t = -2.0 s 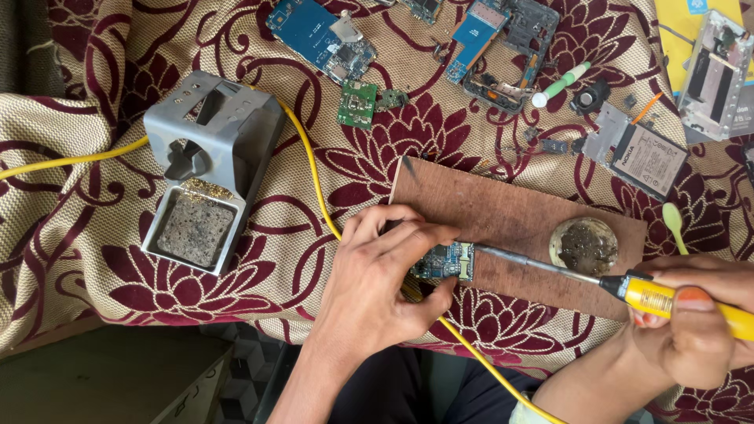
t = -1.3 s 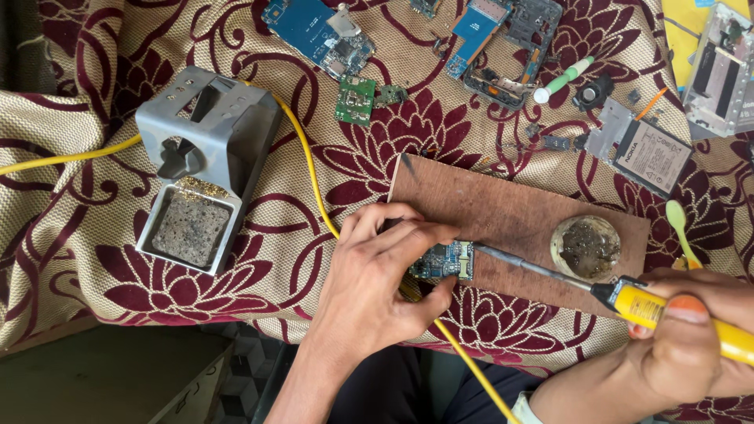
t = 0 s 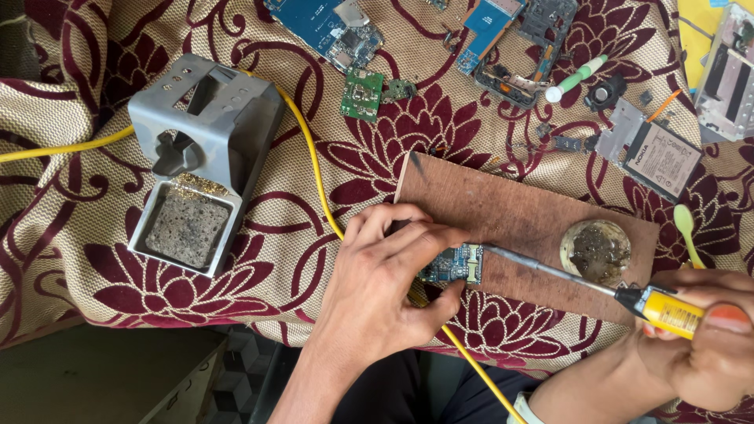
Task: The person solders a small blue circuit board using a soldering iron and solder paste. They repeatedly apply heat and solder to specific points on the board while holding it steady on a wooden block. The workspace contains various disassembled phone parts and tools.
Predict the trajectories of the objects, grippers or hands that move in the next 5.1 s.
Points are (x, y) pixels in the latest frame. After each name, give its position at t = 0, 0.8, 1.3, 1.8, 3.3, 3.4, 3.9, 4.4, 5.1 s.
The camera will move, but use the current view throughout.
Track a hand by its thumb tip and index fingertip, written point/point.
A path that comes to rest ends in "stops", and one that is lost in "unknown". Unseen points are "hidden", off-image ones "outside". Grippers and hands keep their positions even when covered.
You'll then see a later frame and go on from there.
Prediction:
yellow soldering iron: (668, 311) (671, 314) (672, 314) (670, 315) (644, 319) (627, 298) (655, 306) (641, 306) (641, 303)
right hand: (710, 310)/(690, 304) (691, 298)/(685, 294) (676, 288)/(680, 288) (691, 294)/(680, 297) (718, 341)/(680, 312) (686, 326)/(665, 301) (675, 309)/(686, 272) (646, 317)/(660, 283) (689, 310)/(670, 295)

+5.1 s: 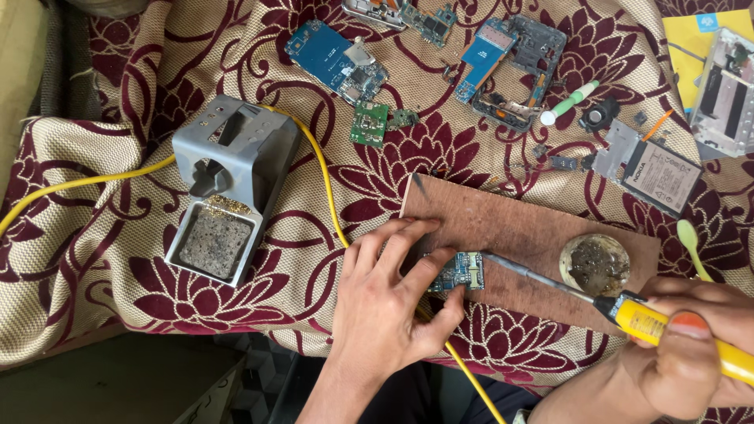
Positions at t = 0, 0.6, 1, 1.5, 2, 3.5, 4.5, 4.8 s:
right hand: (683, 324)/(666, 310) (686, 318)/(663, 319) (694, 317)/(672, 315) (688, 327)/(668, 321) (703, 324)/(669, 315) (705, 324)/(671, 315) (700, 319)/(664, 315) (707, 316)/(670, 305)

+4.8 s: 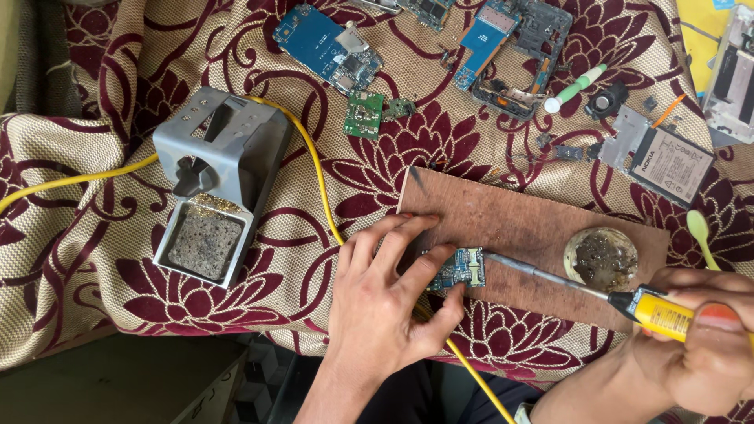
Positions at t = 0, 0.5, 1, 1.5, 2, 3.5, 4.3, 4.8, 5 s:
yellow soldering iron: (657, 313) (658, 313) (655, 312) (656, 310) (650, 307) (652, 308) (679, 321) (752, 368) outside
right hand: (720, 313)/(680, 300) (711, 316)/(679, 307) (718, 312)/(679, 304) (715, 322)/(685, 313) (713, 314)/(684, 306) (714, 313)/(673, 309) outside outside outside

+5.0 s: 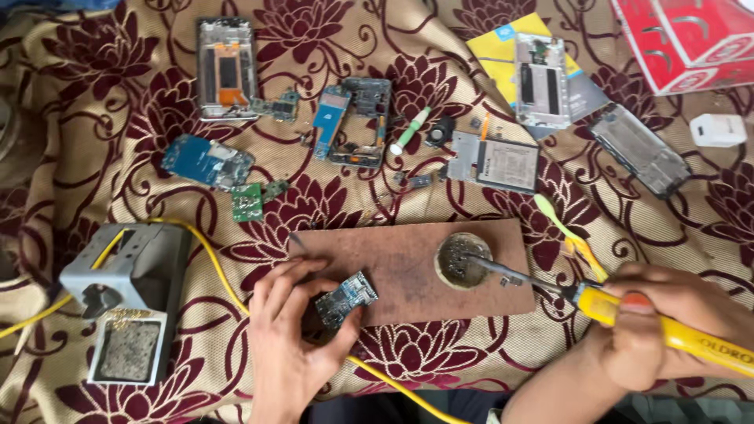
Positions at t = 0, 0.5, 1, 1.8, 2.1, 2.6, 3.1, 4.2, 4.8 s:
yellow soldering iron: (598, 305) (562, 285) (540, 320) (488, 294) (477, 289) (490, 285) (507, 283) (574, 267) (588, 294)
small blue circuit board: (345, 300) (345, 299) (345, 302) (340, 303) (342, 303) (340, 301) (341, 302) (348, 312) (345, 335)
left hand: (352, 315)/(333, 291) (352, 318)/(335, 281) (349, 324)/(336, 291) (345, 324)/(332, 291) (345, 325)/(335, 292) (344, 323)/(333, 290) (345, 324)/(335, 291) (351, 333)/(338, 306) (353, 357)/(330, 308)
right hand: (643, 299)/(643, 292) (596, 272)/(603, 266) (553, 304)/(539, 282) (511, 277)/(509, 267) (492, 269)/(493, 256) (495, 300)/(506, 259) (541, 278)/(538, 275) (622, 283)/(585, 273) (622, 321)/(603, 284)

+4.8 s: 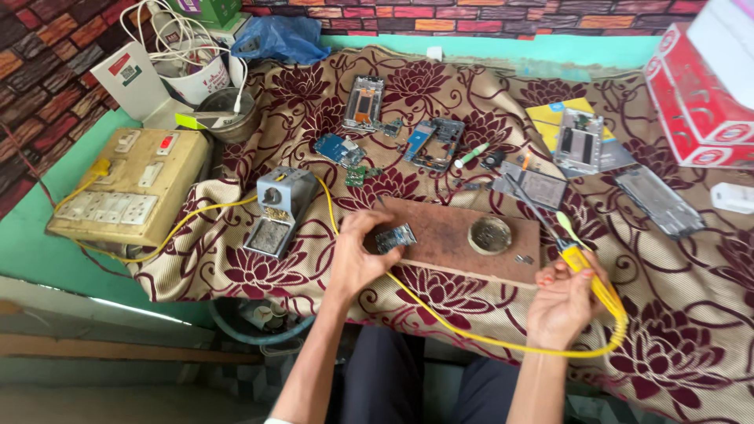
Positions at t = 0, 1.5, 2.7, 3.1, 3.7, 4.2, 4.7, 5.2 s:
yellow soldering iron: (575, 258) (558, 271) (565, 285) (546, 283) (549, 279) (547, 286) (554, 286) (493, 286)
small blue circuit board: (395, 239) (384, 237) (397, 248) (395, 253) (400, 251) (399, 258) (399, 249) (394, 249)
left hand: (396, 253)/(390, 222) (386, 252)/(384, 226) (392, 268)/(388, 211) (391, 270)/(382, 208) (398, 267)/(396, 234) (396, 270)/(395, 247) (397, 266)/(395, 232) (393, 263)/(392, 228)
right hand: (594, 276)/(591, 257) (581, 283)/(563, 277) (564, 287)/(567, 280) (550, 284)/(553, 274) (553, 284)/(555, 271) (558, 293)/(559, 279) (574, 298)/(564, 283) (499, 290)/(503, 278)

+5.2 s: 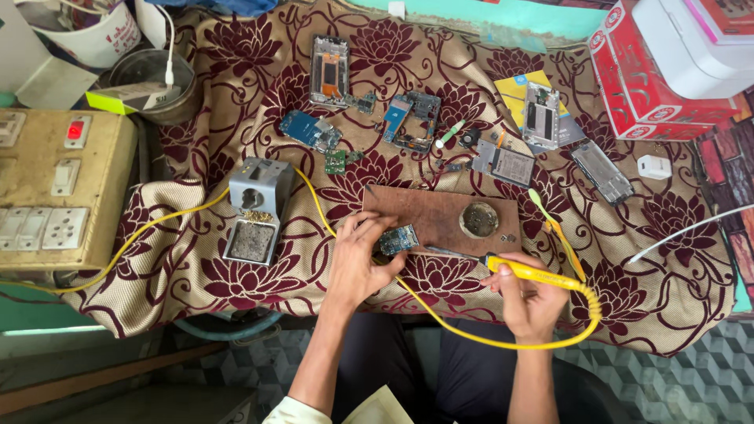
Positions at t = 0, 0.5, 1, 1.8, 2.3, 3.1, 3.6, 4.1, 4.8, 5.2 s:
yellow soldering iron: (497, 264) (488, 265) (483, 259) (484, 262) (481, 261) (481, 261) (483, 266) (484, 263) (480, 261) (475, 227)
right hand: (504, 267)/(505, 255) (496, 265)/(496, 256) (489, 261)/(491, 252) (492, 263)/(492, 255) (491, 263)/(491, 255) (491, 265)/(491, 255) (493, 267)/(491, 258) (494, 264)/(492, 256) (492, 264)/(490, 256) (492, 231)/(487, 226)

